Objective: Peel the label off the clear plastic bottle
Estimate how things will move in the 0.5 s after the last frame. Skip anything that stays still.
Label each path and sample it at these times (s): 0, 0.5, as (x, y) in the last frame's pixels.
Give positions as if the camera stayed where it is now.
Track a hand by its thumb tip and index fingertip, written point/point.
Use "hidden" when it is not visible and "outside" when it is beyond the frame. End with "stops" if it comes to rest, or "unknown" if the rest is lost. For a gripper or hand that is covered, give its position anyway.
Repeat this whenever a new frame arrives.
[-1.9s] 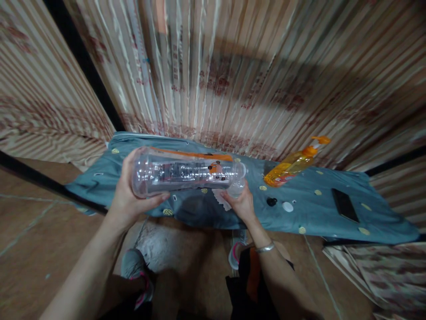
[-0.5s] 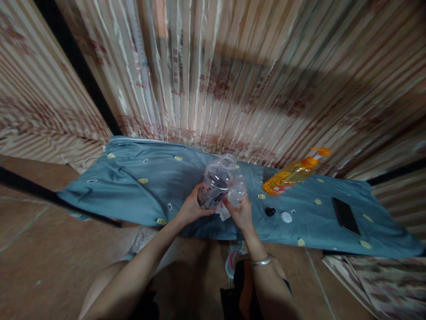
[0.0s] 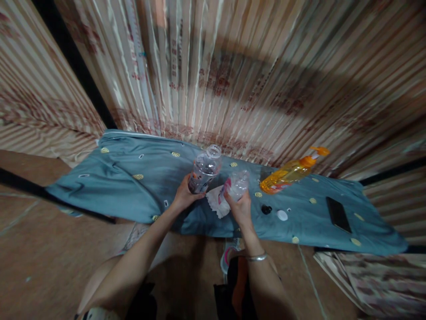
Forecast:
right hand: (225, 190)/(234, 182) (235, 190)/(245, 180)

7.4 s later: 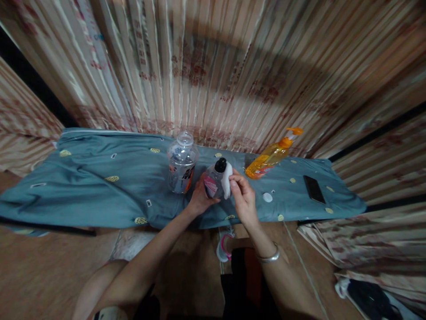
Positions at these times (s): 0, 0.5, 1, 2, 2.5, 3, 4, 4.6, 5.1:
small clear bottle with pink label: (215, 180) (219, 183) (221, 182) (217, 179) (215, 178) (227, 181) (269, 176) stops
black pump cap: (220, 164) (229, 166) (232, 166) (220, 162) (214, 160) (234, 166) (286, 161) stops
white tissue: (227, 180) (231, 175) (234, 176) (226, 184) (232, 186) (234, 187) (238, 190) stops
white bottle cap: (268, 197) (268, 197) (268, 197) (268, 197) (268, 197) (268, 197) (268, 197) (267, 197) (250, 196)
right hand: (230, 181)/(226, 180) (225, 177)/(227, 168) (229, 178)/(228, 174) (228, 193)/(225, 173) (232, 180)/(235, 175) (214, 192)/(226, 174) (259, 170)/(278, 172) (262, 198)/(266, 190) (247, 195)/(249, 198)

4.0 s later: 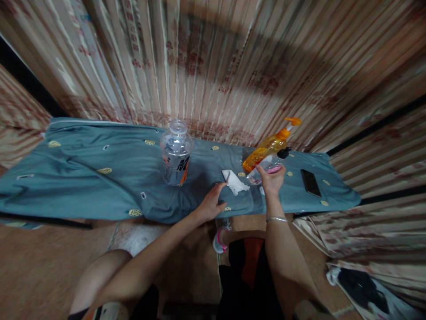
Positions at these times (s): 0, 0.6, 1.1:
white bottle cap: (262, 190) (264, 190) (245, 190)
right hand: (256, 162)/(275, 164) (258, 191)/(263, 183) (244, 188)/(245, 191)

